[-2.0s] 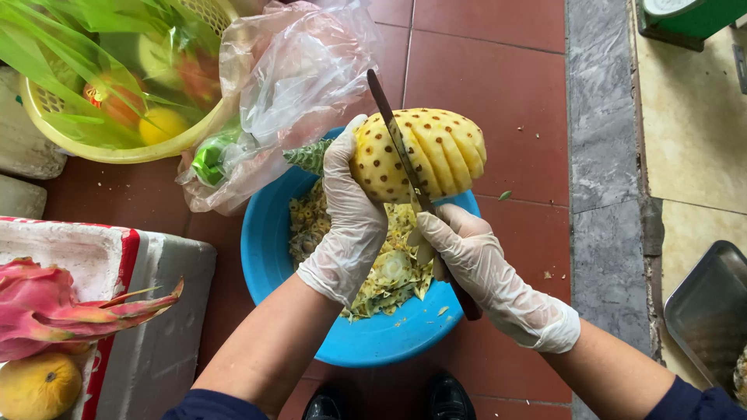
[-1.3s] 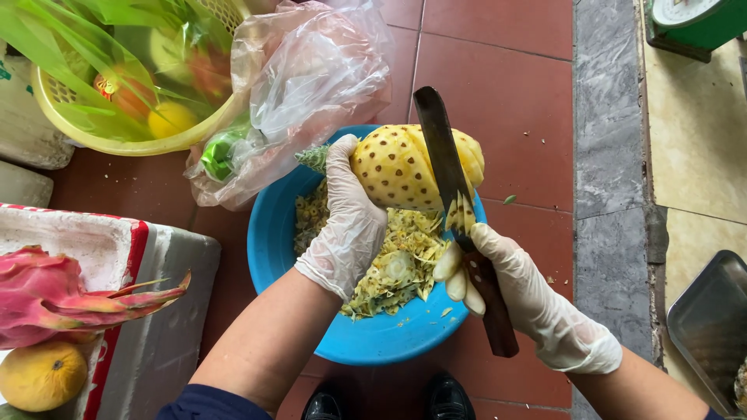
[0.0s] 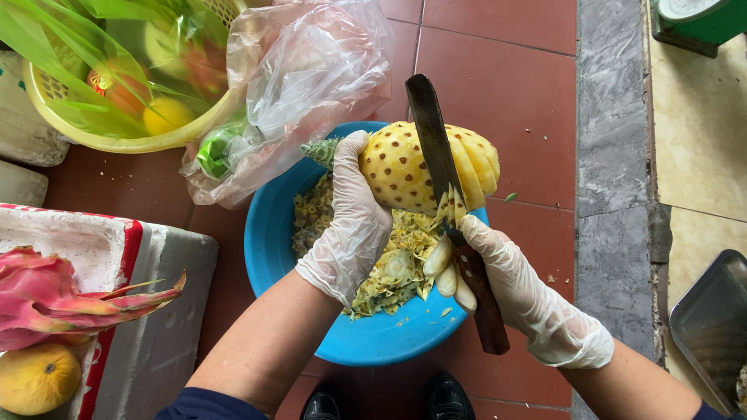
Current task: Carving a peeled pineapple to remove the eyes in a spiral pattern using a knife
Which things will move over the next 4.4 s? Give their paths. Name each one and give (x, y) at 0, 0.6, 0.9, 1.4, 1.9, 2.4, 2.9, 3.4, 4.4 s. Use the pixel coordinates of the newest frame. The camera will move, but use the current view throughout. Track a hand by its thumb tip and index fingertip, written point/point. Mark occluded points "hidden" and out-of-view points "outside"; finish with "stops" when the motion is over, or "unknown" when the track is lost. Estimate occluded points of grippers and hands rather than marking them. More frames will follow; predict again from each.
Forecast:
peeled pineapple: (425, 167) (432, 170) (434, 172) (405, 162) (384, 162) (363, 161) (353, 158) (365, 164) (368, 170)
knife with wooden handle: (455, 219) (453, 210) (455, 203) (442, 244) (480, 237) (475, 237) (475, 257) (504, 290) (482, 273)
left hand: (377, 132)/(368, 133) (381, 139)/(376, 137) (391, 125)/(374, 130) (364, 132)/(357, 140) (340, 129)/(314, 161) (322, 125)/(312, 146) (303, 134)/(309, 141) (318, 141)/(322, 145) (322, 143)/(330, 144)
right hand: (461, 223)/(430, 266) (458, 213)/(428, 258) (460, 200)/(426, 246) (445, 250)/(428, 282) (484, 234)/(456, 266) (480, 234)/(452, 266) (476, 239)/(456, 275) (501, 267)/(486, 318) (488, 295)/(503, 287)

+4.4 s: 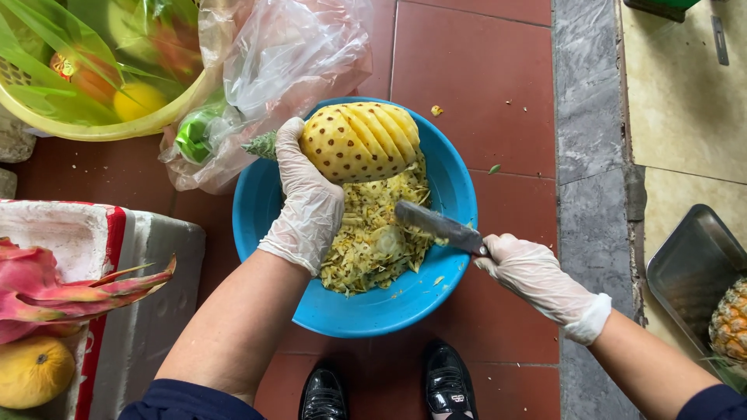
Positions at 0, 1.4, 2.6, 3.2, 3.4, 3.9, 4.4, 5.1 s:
peeled pineapple: (355, 142) (348, 137) (333, 149) (344, 153) (348, 151) (351, 153) (355, 150) (371, 161)
knife with wooden handle: (472, 241) (516, 239) (356, 218) (364, 219) (366, 216) stops
left hand: (308, 115)/(315, 118) (299, 111)/(313, 110) (272, 146)/(284, 130) (279, 140)/(294, 124) (282, 143)/(298, 126) (286, 152)/(305, 133) (290, 147)/(311, 126) (304, 139)/(318, 134)
right hand: (478, 262)/(492, 254) (517, 270)/(512, 261) (359, 239)/(369, 242) (366, 240)/(379, 246) (369, 237)/(386, 246) (369, 237)/(382, 245) (366, 234)/(382, 250) (362, 234)/(372, 232)

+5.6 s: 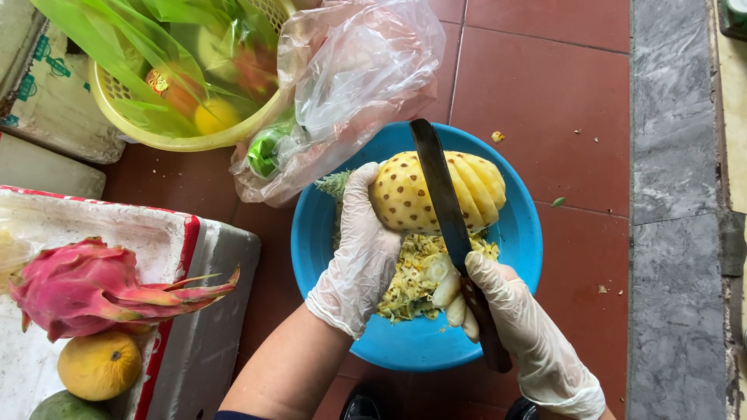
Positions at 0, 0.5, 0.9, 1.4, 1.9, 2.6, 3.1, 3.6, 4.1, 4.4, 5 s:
peeled pineapple: (434, 192) (433, 193) (435, 196) (440, 196) (449, 204) (456, 200) (437, 200) (432, 198) (450, 203) (455, 200) (438, 203)
knife with wooden handle: (459, 247) (456, 248) (455, 248) (456, 244) (457, 235) (460, 224) (450, 257) (443, 261) (449, 265) (458, 255) (459, 268)
left hand: (370, 166)/(379, 167) (372, 166)/(381, 168) (375, 170)/(384, 169) (377, 171)/(388, 166) (393, 175)/(403, 167) (407, 172)/(407, 155) (393, 187)/(369, 183) (380, 188)/(365, 169) (417, 201)/(392, 113) (442, 210)/(403, 108) (394, 188)/(377, 127)
right hand: (472, 251)/(439, 301) (470, 253)/(437, 299) (465, 249)/(432, 298) (469, 247)/(431, 286) (470, 231)/(432, 284) (459, 228)/(454, 272) (449, 281)/(442, 298) (443, 282)/(437, 300) (452, 284)/(432, 312) (461, 265)/(430, 300) (475, 277)/(429, 332)

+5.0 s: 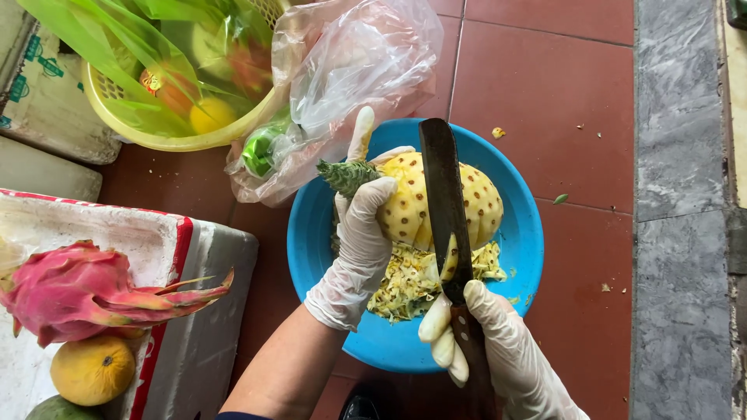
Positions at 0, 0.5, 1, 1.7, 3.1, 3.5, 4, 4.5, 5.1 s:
peeled pineapple: (434, 202) (441, 205) (455, 218) (433, 192) (440, 192) (440, 195) (446, 199) (464, 210) (385, 197)
knife with wooden handle: (456, 268) (457, 264) (467, 247) (439, 277) (467, 269) (462, 271) (461, 265) (471, 242) (521, 264)
left hand: (388, 187)/(371, 124) (396, 191)/(393, 142) (434, 211)/(402, 113) (369, 145)/(402, 145) (390, 161)/(372, 122) (388, 159)/(374, 122) (394, 165)/(382, 124) (434, 185)/(410, 126) (368, 167)/(344, 145)
right hand: (472, 278)/(425, 333) (472, 270)/(427, 325) (483, 249)/(435, 305) (435, 297)/(433, 317) (484, 280)/(435, 330) (477, 278)/(433, 328) (475, 275)/(437, 312) (483, 242)/(442, 297) (517, 278)/(544, 290)

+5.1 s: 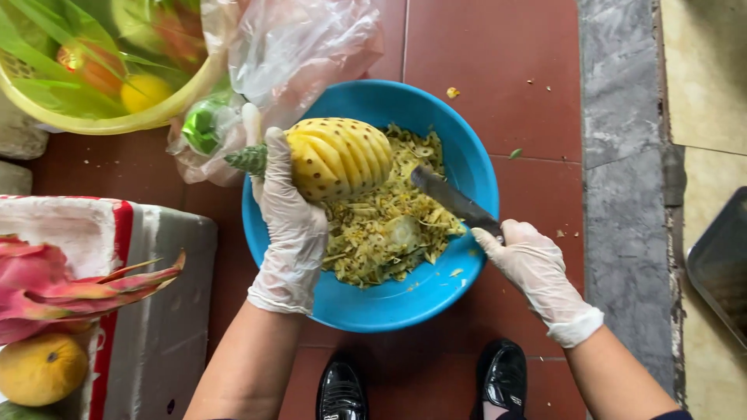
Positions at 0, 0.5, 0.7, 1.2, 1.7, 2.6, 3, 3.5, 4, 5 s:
peeled pineapple: (333, 159) (360, 164) (370, 168) (432, 181) (421, 128) (419, 170) (413, 170) (434, 170) (434, 167) (446, 180)
knife with wooden handle: (480, 219) (589, 293) (618, 281) (507, 169) (482, 135) (430, 233) (428, 234) (432, 221) (476, 257) (479, 231)
left hand: (309, 125)/(286, 108) (297, 136)/(273, 105) (303, 136)/(283, 107) (371, 105)/(368, 116) (428, 55)/(370, 33) (337, 160)/(348, 148) (336, 167)/(342, 144) (364, 178)/(365, 157) (376, 164)/(357, 134) (376, 169)/(372, 140)
right hand: (476, 233)/(503, 242) (580, 310)/(606, 310) (617, 276)/(621, 323) (514, 182)/(478, 206) (489, 142)/(442, 159) (444, 268)/(433, 244) (442, 264)/(439, 253) (439, 246)/(453, 262) (474, 254)/(473, 293) (500, 225)/(473, 300)

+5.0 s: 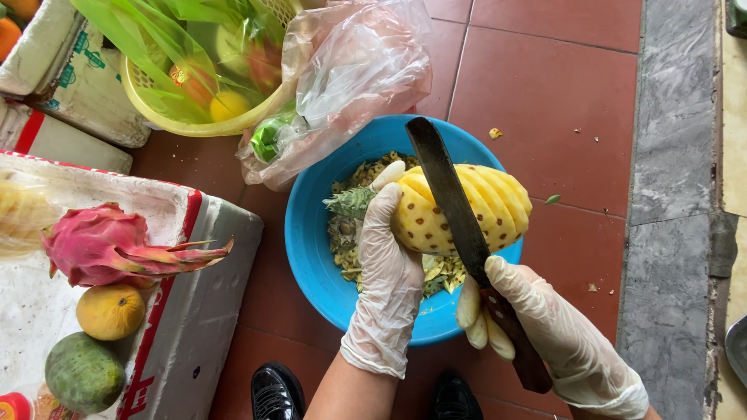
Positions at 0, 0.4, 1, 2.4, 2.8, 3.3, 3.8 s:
peeled pineapple: (455, 210) (463, 212) (424, 196) (429, 192) (437, 189) (436, 200) (440, 200)
knife with wooden handle: (476, 259) (477, 252) (476, 276) (451, 265) (452, 249) (470, 258) (470, 264)
left hand: (393, 191)/(396, 167) (407, 192)/(395, 179) (374, 186)/(356, 149) (388, 192)/(357, 146) (410, 201)/(374, 139) (398, 190)/(363, 141) (389, 187)/(363, 139)
right hand: (493, 256)/(463, 323) (494, 242)/(462, 308) (478, 284)/(470, 324) (455, 283)/(463, 308) (453, 269)/(455, 299) (482, 267)/(452, 317) (486, 269)/(453, 321)

